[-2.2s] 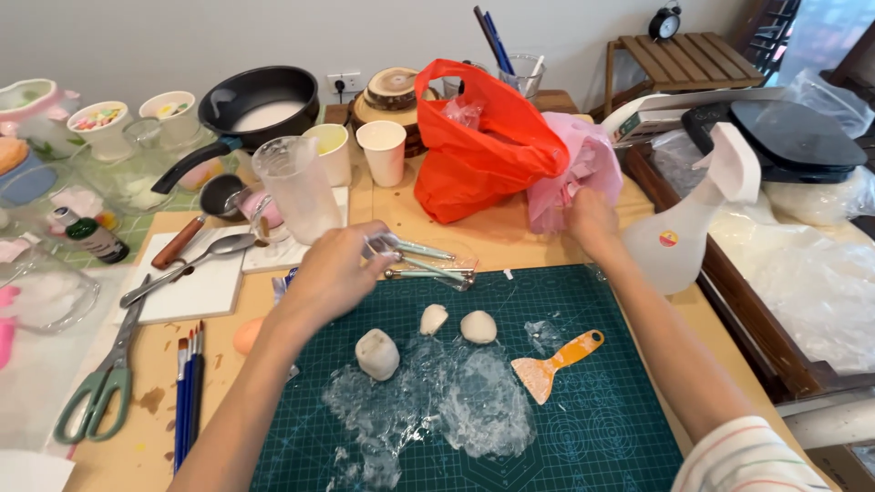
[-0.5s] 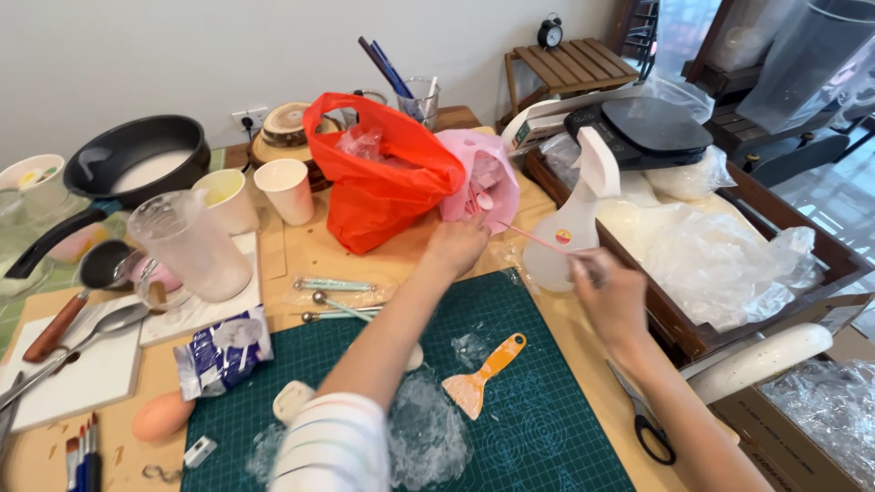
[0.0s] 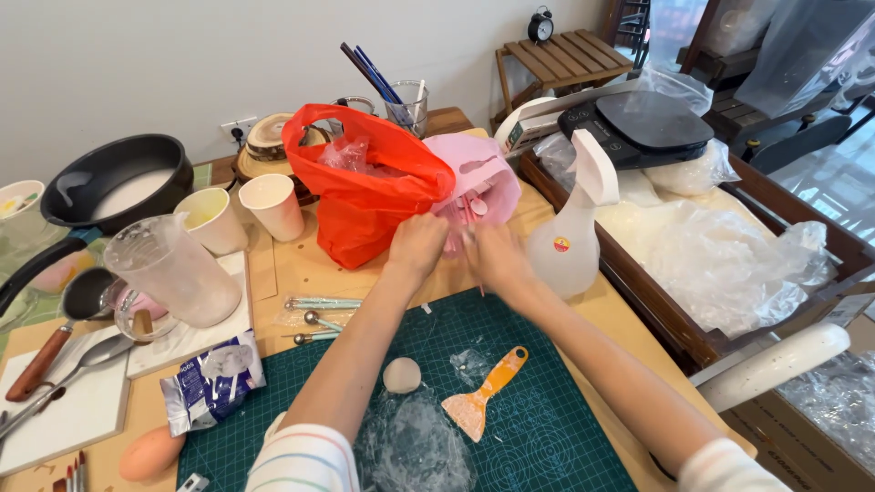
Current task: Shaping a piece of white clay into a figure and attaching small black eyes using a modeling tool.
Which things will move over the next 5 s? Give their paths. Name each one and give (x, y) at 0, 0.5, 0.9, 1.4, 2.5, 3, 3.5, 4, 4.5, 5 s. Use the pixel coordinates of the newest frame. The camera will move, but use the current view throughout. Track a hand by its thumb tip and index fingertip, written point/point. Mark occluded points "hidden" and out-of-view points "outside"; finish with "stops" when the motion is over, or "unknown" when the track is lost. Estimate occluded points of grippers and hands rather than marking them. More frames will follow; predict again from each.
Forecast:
large white clay piece: (263, 457) (263, 457) (263, 457) (263, 457) (263, 457) (263, 457) (263, 457) (268, 470) (280, 483) (338, 468)
pink modeling tool: hidden hidden hidden hidden hidden hidden (446, 268) (437, 334) (401, 351) (410, 378)
pink plastic bag: (474, 180) (469, 176) (477, 176) (473, 182) (472, 178) (470, 190) (461, 204) stops
thin pink tool in clear wrapper: (474, 257) (494, 258) stops
left hand: (440, 234)/(438, 238) (435, 223)/(439, 192) (440, 219)/(444, 183) (440, 210)/(448, 170) (431, 225)/(444, 184) (427, 234)/(444, 195) (281, 374)/(283, 336) (313, 472)/(267, 398) (327, 478)/(300, 425) (373, 487)/(366, 428)
right hand: (465, 239)/(473, 240) (470, 181)/(469, 182) (468, 193)/(471, 186) (452, 189)/(449, 172) (468, 203)/(474, 189) (463, 176)/(459, 181) (450, 275)/(444, 275) (443, 351)/(431, 343) (400, 370)/(395, 362) (397, 405)/(395, 391)

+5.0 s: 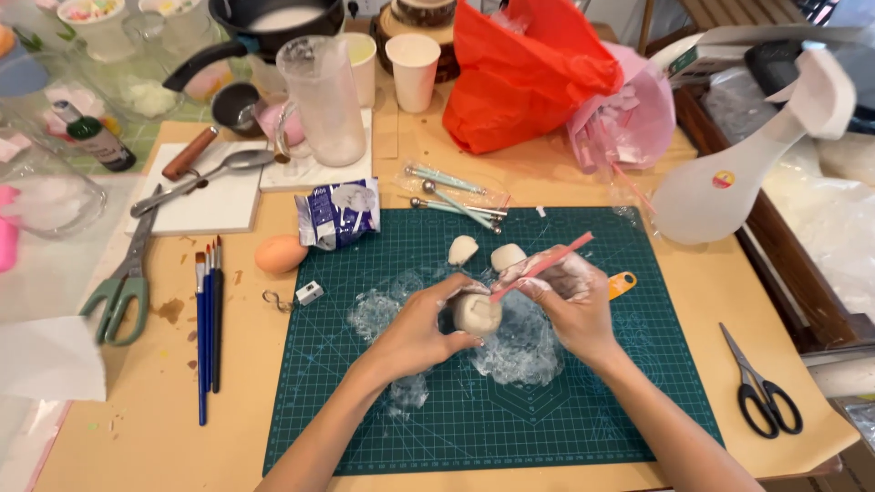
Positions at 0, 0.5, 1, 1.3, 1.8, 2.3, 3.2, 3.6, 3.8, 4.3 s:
large white clay piece: (476, 314) (474, 327) stops
pink modeling tool: (543, 265) (513, 288) (507, 291) (500, 295) (498, 296) (491, 300) (490, 299) (492, 300) (512, 291) (494, 301)
right hand: (522, 287)/(524, 274) (500, 307)/(500, 296) (496, 306)/(493, 296) (490, 311)/(487, 302) (490, 312)/(486, 303) (485, 315)/(481, 310) (486, 311)/(484, 307) (487, 315)/(486, 313) (503, 303)/(502, 298) (485, 320)/(484, 315)

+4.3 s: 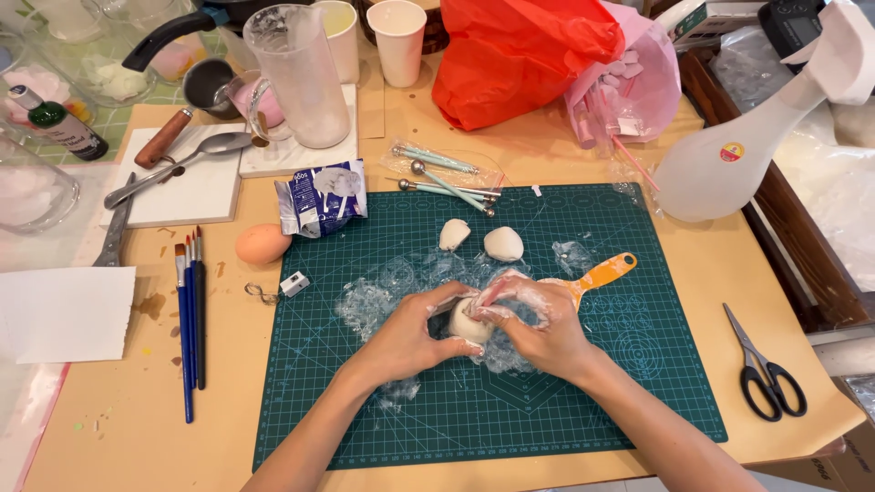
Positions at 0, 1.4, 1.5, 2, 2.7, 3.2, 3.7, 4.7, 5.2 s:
pink modeling tool: (494, 291) (529, 271) (512, 280) (501, 296) (518, 287) (499, 297) (527, 284) (510, 295) (530, 288)
right hand: (484, 312)/(483, 307) (514, 288)/(507, 280) (504, 295)/(494, 288) (488, 305)/(484, 299) (508, 298)/(507, 294) (489, 309)/(490, 299) (509, 296)/(511, 297) (495, 310)/(503, 306) (512, 298)/(521, 295)

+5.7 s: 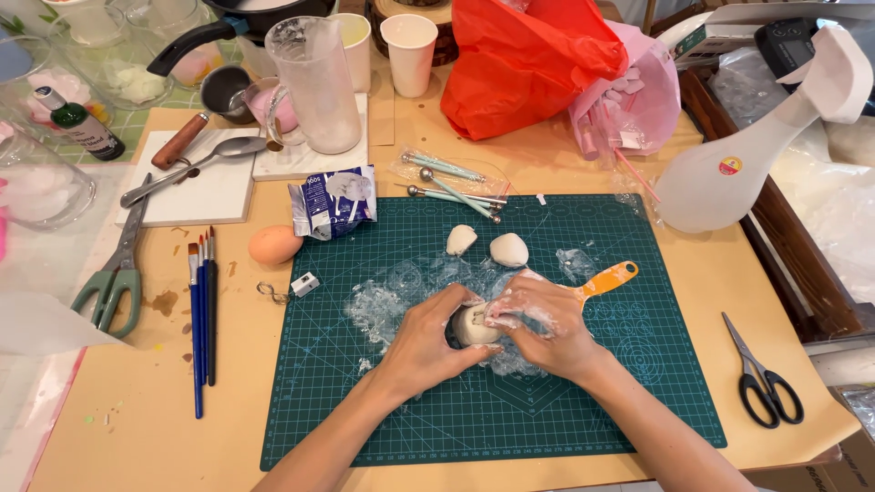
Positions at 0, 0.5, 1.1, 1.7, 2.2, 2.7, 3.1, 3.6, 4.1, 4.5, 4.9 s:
large white clay piece: (476, 324) (472, 313) (467, 308) (464, 306) (464, 307) (461, 305) stops
pink modeling tool: (548, 291) (563, 290) (516, 297) (526, 266) (523, 269) (523, 272) (519, 278) (517, 279) (519, 281) (514, 277) (512, 276)
left hand: (496, 351)/(475, 308) (497, 338)/(467, 293) (493, 334)/(462, 290) (487, 326)/(458, 288) stops
right hand: (495, 316)/(498, 311) (535, 295)/(539, 291) (499, 305)/(499, 300) (511, 279)/(509, 266) (507, 282)/(506, 270) (518, 271)/(514, 266) (509, 281)/(505, 279) (513, 276)/(506, 270) (510, 282)/(507, 277) (518, 273)/(505, 267) (517, 276)/(508, 269)

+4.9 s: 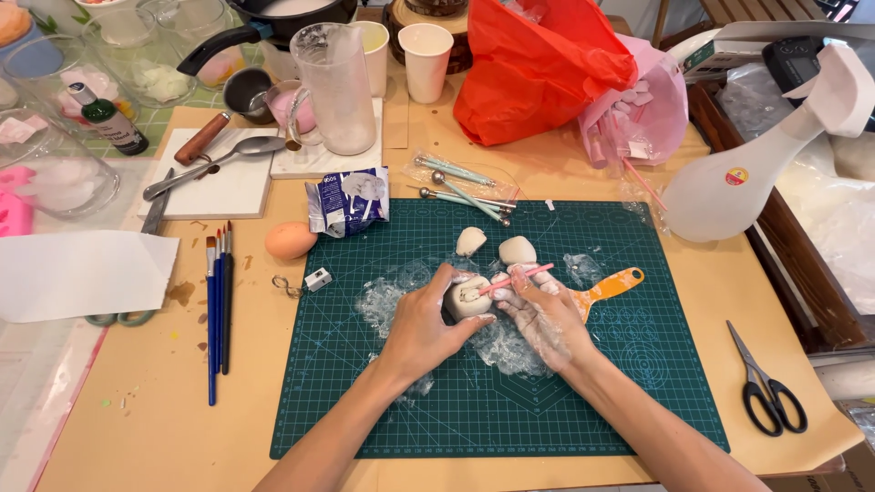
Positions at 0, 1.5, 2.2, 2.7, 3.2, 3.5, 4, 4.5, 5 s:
pink modeling tool: (517, 277) (543, 233) (575, 265) (541, 297) (535, 297) (534, 292) (527, 288) (532, 285) (524, 295)
left hand: (492, 322)/(468, 282) (502, 242)/(496, 233) (472, 244)/(474, 239) (478, 342)/(466, 272) (480, 336)/(463, 282) (481, 335)/(465, 284) (480, 335)/(467, 288) stops
right hand: (522, 278)/(513, 271) (549, 227)/(545, 226) (586, 258)/(583, 259) (535, 299)/(541, 294) (529, 302)/(533, 302) (529, 299)/(538, 294) (523, 288)/(536, 282) (540, 281)/(527, 283) (538, 287)/(523, 291)

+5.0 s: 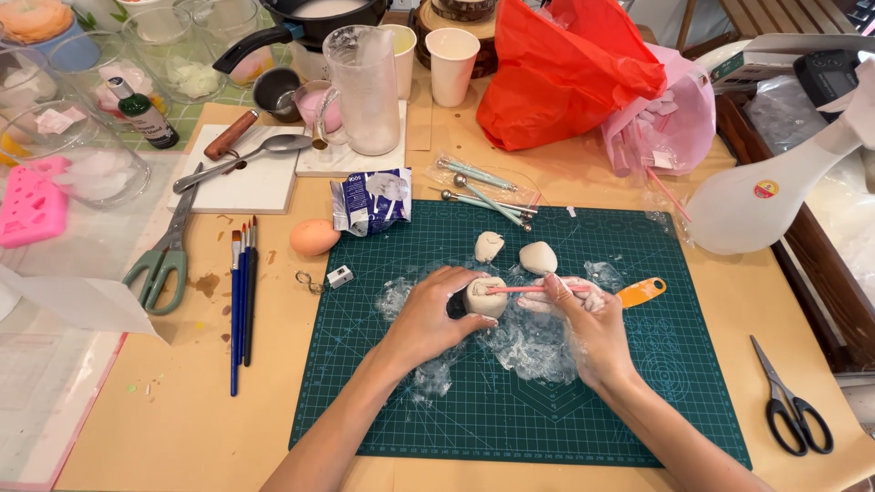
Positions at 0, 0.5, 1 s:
pink modeling tool: (537, 290) (540, 291) (562, 270)
right hand: (551, 283)/(537, 286) (559, 282)/(542, 289) (588, 262)/(570, 265)

